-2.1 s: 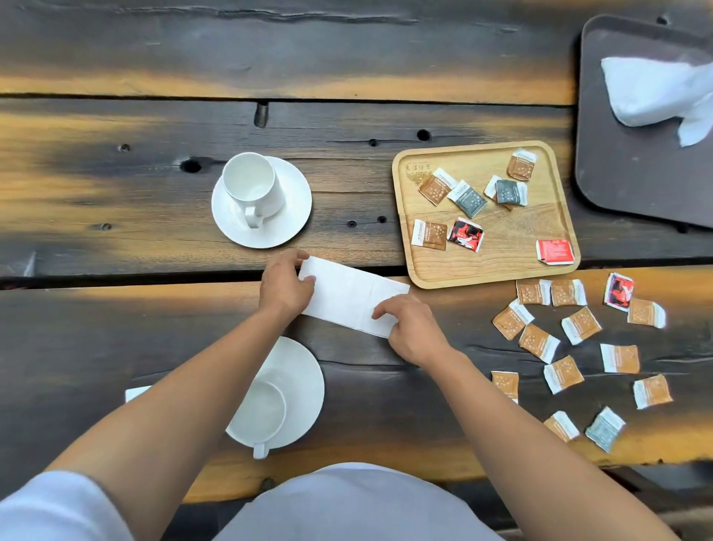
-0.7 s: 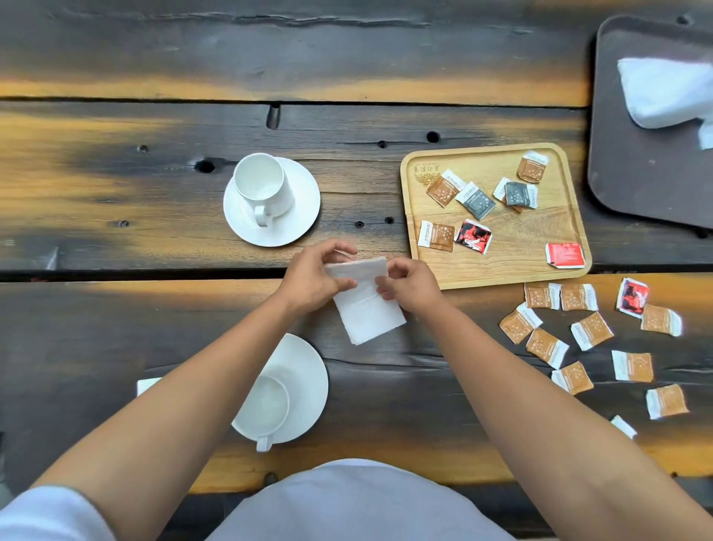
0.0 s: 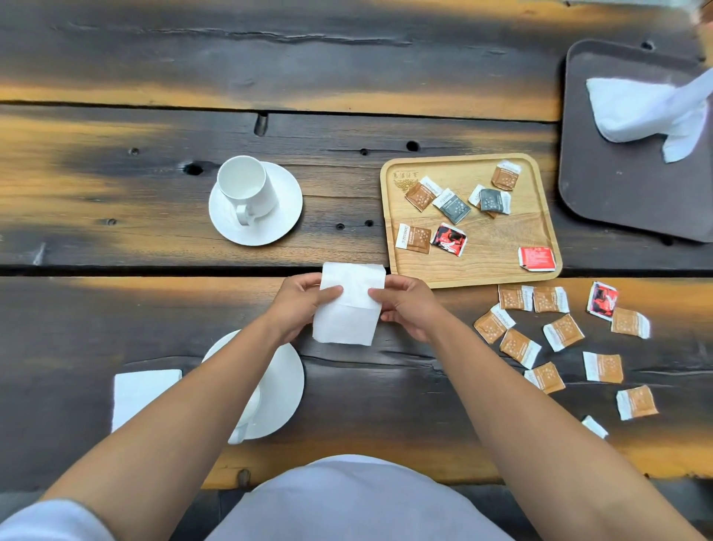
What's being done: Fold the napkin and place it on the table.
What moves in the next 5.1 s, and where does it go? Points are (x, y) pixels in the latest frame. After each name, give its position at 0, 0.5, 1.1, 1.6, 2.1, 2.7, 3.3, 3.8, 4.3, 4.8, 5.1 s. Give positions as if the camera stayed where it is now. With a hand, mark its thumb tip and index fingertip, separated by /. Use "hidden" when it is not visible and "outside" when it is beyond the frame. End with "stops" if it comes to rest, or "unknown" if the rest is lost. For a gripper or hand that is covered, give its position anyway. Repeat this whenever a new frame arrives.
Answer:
white paper napkin: (349, 303) (357, 298) (356, 309) (356, 304) (349, 305) (320, 301) (248, 300) (169, 266) (165, 218) (173, 204) (172, 204)
left hand: (342, 290)/(342, 282) (343, 291)/(345, 280) (331, 296)/(344, 286) (331, 284)/(335, 266) (324, 275)/(329, 286) (286, 265)/(285, 293) (214, 265)/(201, 305) (138, 232)/(127, 264) (136, 184)/(144, 212) (155, 179)/(143, 187) (153, 178)/(139, 182)
right hand: (368, 294)/(368, 287) (376, 293)/(374, 279) (383, 293)/(373, 296) (374, 287)/(373, 272) (362, 281)/(367, 282) (337, 259)/(342, 283) (271, 255)/(273, 278) (186, 224)/(196, 241) (178, 185)/(187, 201) (184, 190)/(193, 185) (187, 190)/(196, 184)

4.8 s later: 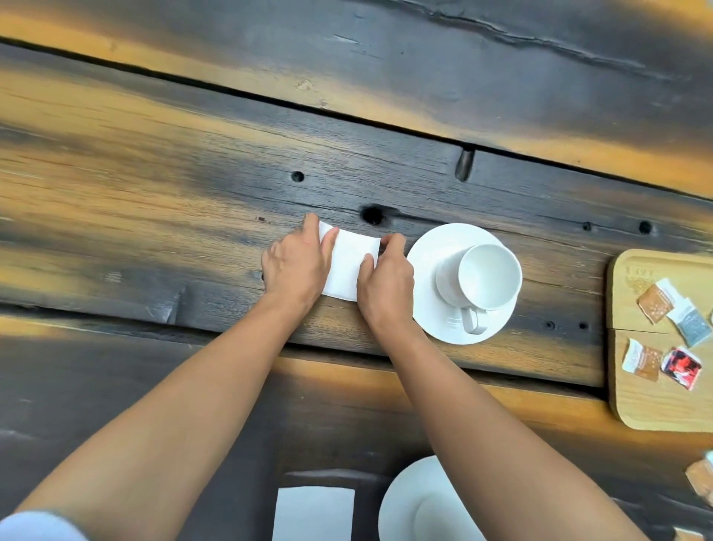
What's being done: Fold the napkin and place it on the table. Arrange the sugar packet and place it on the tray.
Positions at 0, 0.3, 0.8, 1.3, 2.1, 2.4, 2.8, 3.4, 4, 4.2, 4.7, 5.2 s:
left hand: (334, 229)/(311, 234) (332, 228)/(310, 228) (332, 286)/(322, 265) (501, 443)/(488, 435) outside outside outside/(690, 526) outside outside outside outside outside
right hand: (375, 254)/(382, 246) (375, 252)/(386, 245) (380, 310)/(383, 295) (559, 463)/(545, 445) outside outside outside outside outside outside outside outside

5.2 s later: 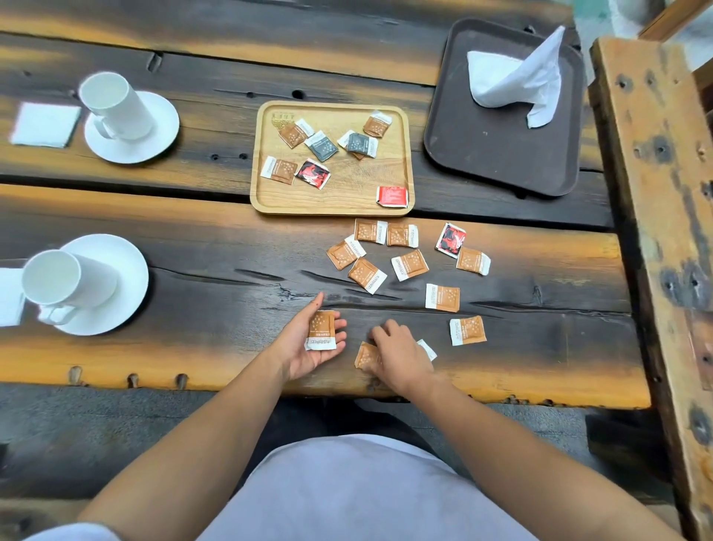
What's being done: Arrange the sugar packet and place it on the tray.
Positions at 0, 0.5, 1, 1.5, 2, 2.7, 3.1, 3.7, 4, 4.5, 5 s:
orange sugar packet: (368, 357) (374, 360) (337, 338) (349, 345) (353, 333) hidden hidden hidden hidden hidden hidden
gray-green sugar packet: (424, 351) (424, 351) (424, 351) (415, 359) (389, 328) (366, 334) (370, 332) hidden hidden hidden hidden
orange sugar packet: (468, 330) (468, 330) (468, 330) (468, 330) (468, 330) (463, 325) (454, 334) (361, 336) (359, 333) (355, 331) (340, 326)
orange sugar packet: (442, 298) (442, 298) (442, 298) (442, 298) (442, 298) (442, 298) (442, 298) (442, 298) (439, 298) (422, 316) (371, 329)
left hand: (328, 294)/(344, 316) (330, 307)/(342, 327) (335, 299)/(367, 330) (362, 315)/(372, 340) (358, 299)/(379, 330) (385, 331)/(387, 326) (389, 326)/(392, 322) (382, 298)/(387, 327) (383, 308)/(383, 329) (379, 307)/(378, 327) (361, 301)/(369, 320)
right hand: (368, 360)/(374, 339) (378, 359)/(381, 347) (346, 315)/(352, 325) (417, 362)/(427, 346) (381, 341)/(386, 340) (456, 326)/(476, 311) (448, 335)/(459, 325) (367, 315)/(381, 296) (448, 316)/(436, 290) (415, 321)/(437, 315) (379, 322)/(365, 321)

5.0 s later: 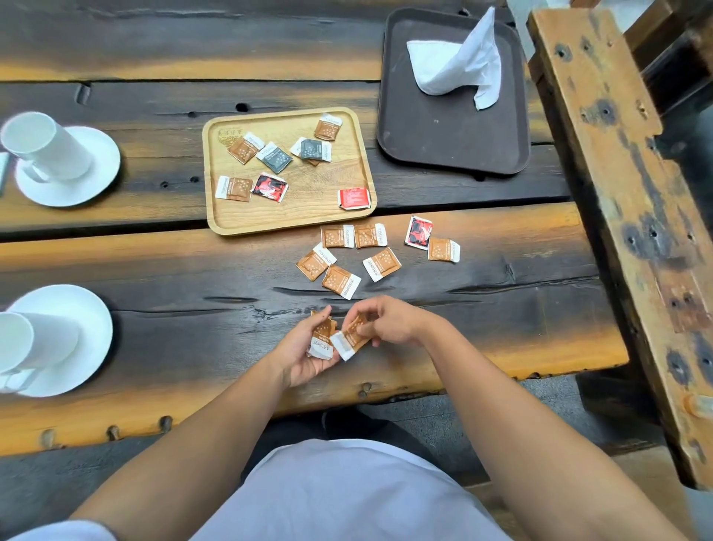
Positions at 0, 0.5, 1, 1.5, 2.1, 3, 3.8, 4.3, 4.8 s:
orange sugar packet: (352, 337) (335, 345) (320, 343) (302, 334) (294, 336) hidden hidden hidden hidden
orange sugar packet: (342, 282) (342, 282) (342, 282) (336, 279) (348, 289) (300, 327) (281, 328) (250, 293) hidden
orange sugar packet: (316, 262) (316, 262) (316, 262) (316, 262) (316, 262) (316, 262) (311, 267) (316, 274) (294, 275)
left hand: (338, 310)/(350, 327) (341, 309)/(358, 331) (339, 339)/(348, 327) (318, 325)/(322, 320) (313, 325)/(315, 318) (286, 309)/(307, 322) (297, 314)/(301, 313) (267, 282)/(269, 283) (270, 234)/(310, 258)
right hand: (359, 329)/(344, 330) (334, 337)/(329, 309) (322, 336)/(305, 321) (335, 280)/(333, 263) (342, 304)/(353, 284) (304, 320)/(303, 324) (323, 272)/(303, 255) (320, 261)/(316, 259) (291, 265)/(296, 259)

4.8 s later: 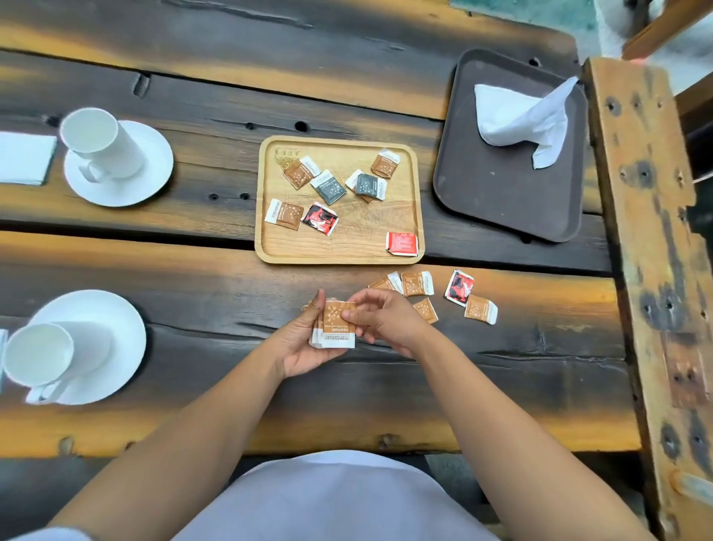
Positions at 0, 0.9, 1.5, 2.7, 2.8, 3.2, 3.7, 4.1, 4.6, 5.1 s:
orange sugar packet: (339, 323) (382, 354) (386, 341) hidden hidden hidden hidden hidden hidden hidden
orange sugar packet: (423, 312) (413, 318) (427, 330) (384, 351) (381, 347) (378, 335) (378, 333) hidden hidden hidden
orange sugar packet: (387, 286) (387, 286) (387, 286) (387, 286) (389, 291) (385, 291) (409, 308) (397, 344) (385, 338) (391, 326)
orange sugar packet: (418, 283) (418, 283) (418, 283) (418, 283) (418, 283) (418, 283) (418, 283) (418, 283) (421, 292) (418, 304)
left hand: (331, 292)/(359, 311) (402, 352)/(403, 347) (406, 338)/(407, 337) (403, 357)/(404, 343) (400, 352)/(402, 340) (397, 339)/(398, 330) (393, 317)/(396, 318) (420, 337)/(412, 333) (402, 339)/(402, 330) (404, 326)/(408, 320)
right hand: (341, 318)/(345, 311) (423, 323)/(404, 305) (427, 328)/(420, 319) (409, 303)/(399, 282) (406, 301)/(391, 278) (399, 292)/(389, 280) (413, 305)/(420, 301) (398, 340)/(411, 336) (430, 295)/(422, 281) (422, 299)/(429, 296)

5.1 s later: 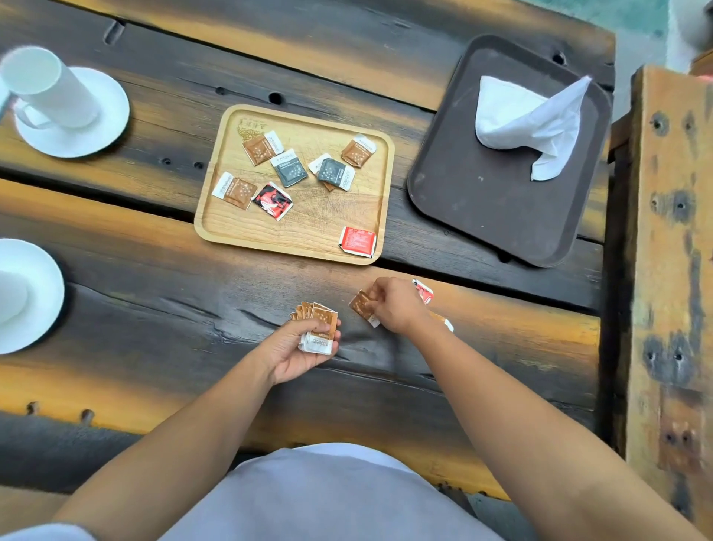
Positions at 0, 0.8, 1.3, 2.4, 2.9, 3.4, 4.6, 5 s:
orange sugar packet: (367, 309) (335, 356) (344, 358) hidden hidden hidden hidden hidden
orange sugar packet: (447, 325) (447, 325) (433, 325) (358, 361) (347, 351) (353, 327) hidden hidden
red and black packet: (422, 292) (422, 292) (422, 292) (422, 292) (422, 292) (410, 296) (354, 365) (326, 307)
left hand: (333, 332)/(341, 325) (352, 350)/(357, 343) (353, 354)/(360, 348) (360, 362)/(365, 355) (361, 354)/(364, 346) (364, 328)/(363, 321) (346, 346)/(363, 337) (305, 298)/(328, 289)
right hand: (368, 305)/(374, 303) (350, 338)/(359, 344) (430, 331)/(439, 314) (343, 363)/(355, 366) (323, 369)/(350, 355) (403, 304)/(415, 283) (324, 358)/(329, 337) (301, 301)/(301, 281)

